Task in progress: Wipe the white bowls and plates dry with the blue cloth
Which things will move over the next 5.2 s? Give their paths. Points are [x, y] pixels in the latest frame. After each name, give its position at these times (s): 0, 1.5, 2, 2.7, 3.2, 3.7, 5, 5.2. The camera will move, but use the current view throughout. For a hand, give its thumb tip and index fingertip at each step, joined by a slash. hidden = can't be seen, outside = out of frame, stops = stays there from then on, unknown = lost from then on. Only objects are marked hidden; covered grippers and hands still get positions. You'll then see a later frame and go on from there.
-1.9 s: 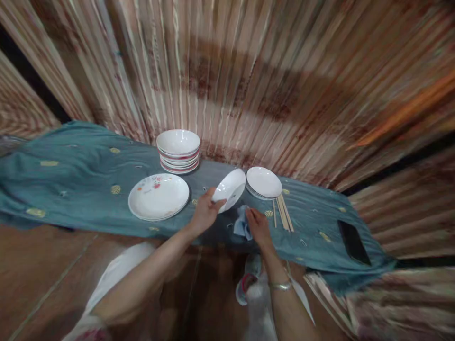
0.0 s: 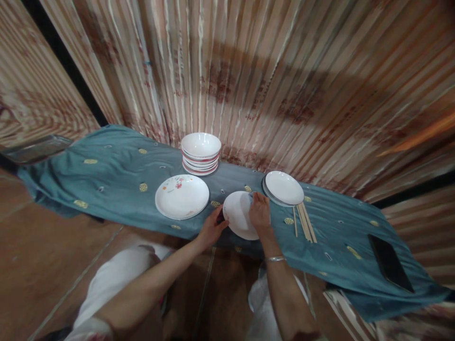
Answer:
blue cloth: [252, 200] hidden [242, 241] [263, 225] [267, 213] [259, 206] [238, 209] [231, 208]
left hand: [228, 222]/[228, 204] [223, 210]/[222, 206] [226, 213]/[224, 202] stops
right hand: [253, 202]/[248, 193] [232, 231]/[218, 231] [251, 242]/[240, 248] [269, 227]/[261, 227] [271, 211]/[264, 209] [264, 205]/[258, 200] [238, 202]/[232, 190] [232, 204]/[225, 192]

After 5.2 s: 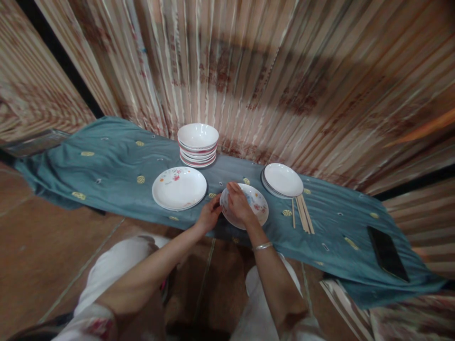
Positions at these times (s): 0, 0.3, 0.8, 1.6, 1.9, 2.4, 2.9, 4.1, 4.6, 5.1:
white floral plate: [244, 207] [244, 206] [244, 206] [244, 206] [244, 205] [243, 205] [243, 204] [288, 179] stops
blue cloth: [229, 200] hidden hidden [230, 225] [238, 229] [265, 223] [266, 240] hidden hidden [274, 208]
left hand: [224, 207]/[226, 195] [223, 206]/[218, 191] [217, 199]/[214, 190] [223, 205]/[221, 194] [222, 205]/[221, 194] [224, 205]/[225, 197] [226, 205]/[223, 198] [274, 185]/[265, 174] [271, 188]/[267, 175] [259, 191]/[255, 177]
right hand: [230, 196]/[223, 184] [224, 200]/[215, 189] [225, 211]/[212, 201] [239, 229]/[225, 231] [247, 232]/[236, 236] [271, 221]/[263, 223] [260, 218]/[259, 223] unknown

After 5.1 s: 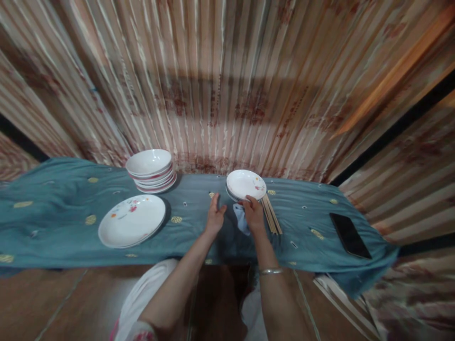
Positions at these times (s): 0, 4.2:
blue cloth: [241, 219] [157, 249]
left hand: [224, 205]/[220, 192] [123, 223]/[107, 211]
right hand: [243, 201]/[242, 196] [153, 227]/[153, 225]

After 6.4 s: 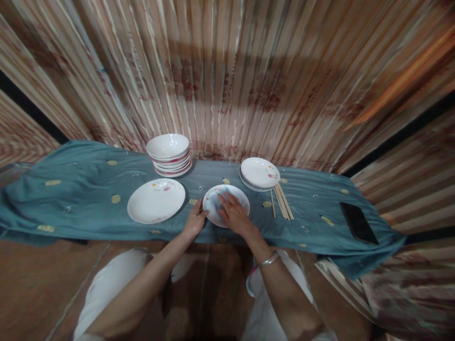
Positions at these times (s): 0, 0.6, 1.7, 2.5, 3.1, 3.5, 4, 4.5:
blue cloth: [222, 202] [231, 194] [206, 195] [207, 210] [219, 221] [239, 212] [240, 201] [237, 196]
right hand: [221, 209]/[218, 197] [225, 205]/[228, 190] [206, 205]/[201, 195] [211, 219]/[200, 217] [227, 226]/[216, 223] [242, 222]/[232, 215] [247, 207]/[240, 201] [244, 197]/[237, 191]

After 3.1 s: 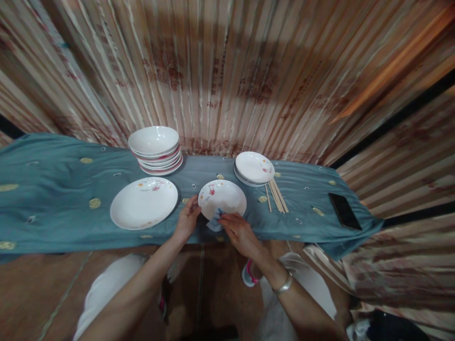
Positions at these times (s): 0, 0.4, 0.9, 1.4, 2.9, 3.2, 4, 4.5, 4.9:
blue cloth: [216, 221] [236, 209] [236, 198] [233, 193] [207, 191] [201, 194] [201, 206] [215, 218] [225, 216]
right hand: [225, 225]/[213, 223] [240, 219]/[229, 213] [244, 203]/[236, 197] [239, 193]/[232, 187] [214, 193]/[204, 184] [209, 197]/[198, 190] [209, 209]/[198, 210] [222, 215]/[212, 219] [231, 212]/[225, 216]

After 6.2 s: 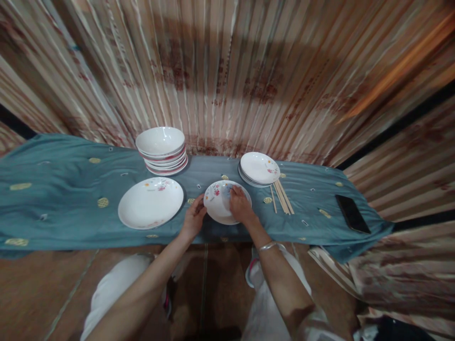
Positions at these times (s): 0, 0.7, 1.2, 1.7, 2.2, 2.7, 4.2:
blue cloth: [228, 193] [215, 195] [213, 205] [221, 215] [232, 213] [236, 199] [215, 190]
right hand: [232, 199]/[228, 190] [220, 202]/[212, 194] [219, 210]/[209, 206] [228, 217]/[215, 215] [238, 213]/[229, 213] [239, 199]/[235, 203] [219, 193]/[214, 187]

